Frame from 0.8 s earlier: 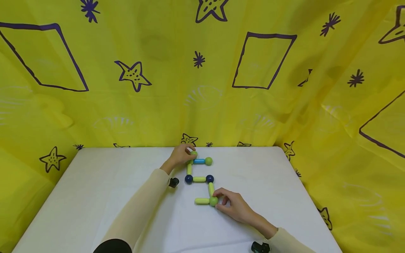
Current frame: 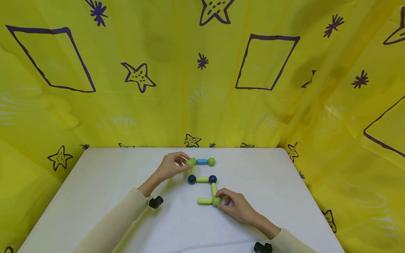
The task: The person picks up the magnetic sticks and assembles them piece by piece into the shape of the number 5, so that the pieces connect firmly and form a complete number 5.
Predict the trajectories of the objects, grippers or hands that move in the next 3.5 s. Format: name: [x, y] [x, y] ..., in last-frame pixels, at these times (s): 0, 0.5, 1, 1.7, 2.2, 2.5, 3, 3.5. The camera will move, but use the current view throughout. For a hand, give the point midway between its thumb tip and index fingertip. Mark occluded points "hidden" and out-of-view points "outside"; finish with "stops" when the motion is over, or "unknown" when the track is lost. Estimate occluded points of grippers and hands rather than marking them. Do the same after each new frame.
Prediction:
green magnetic ball: [189, 164] [187, 184] [188, 193] [188, 187] [189, 187] [190, 187] [193, 187] [194, 188]
number 5 assembly of magnetic sticks and balls: [202, 180] [202, 179] [201, 178] [201, 170] stops
left hand: [193, 164] [190, 185] [192, 195] [192, 188] [192, 187] [194, 187] [198, 188] [198, 188]
right hand: [220, 203] [220, 203] [219, 201] [218, 191] stops

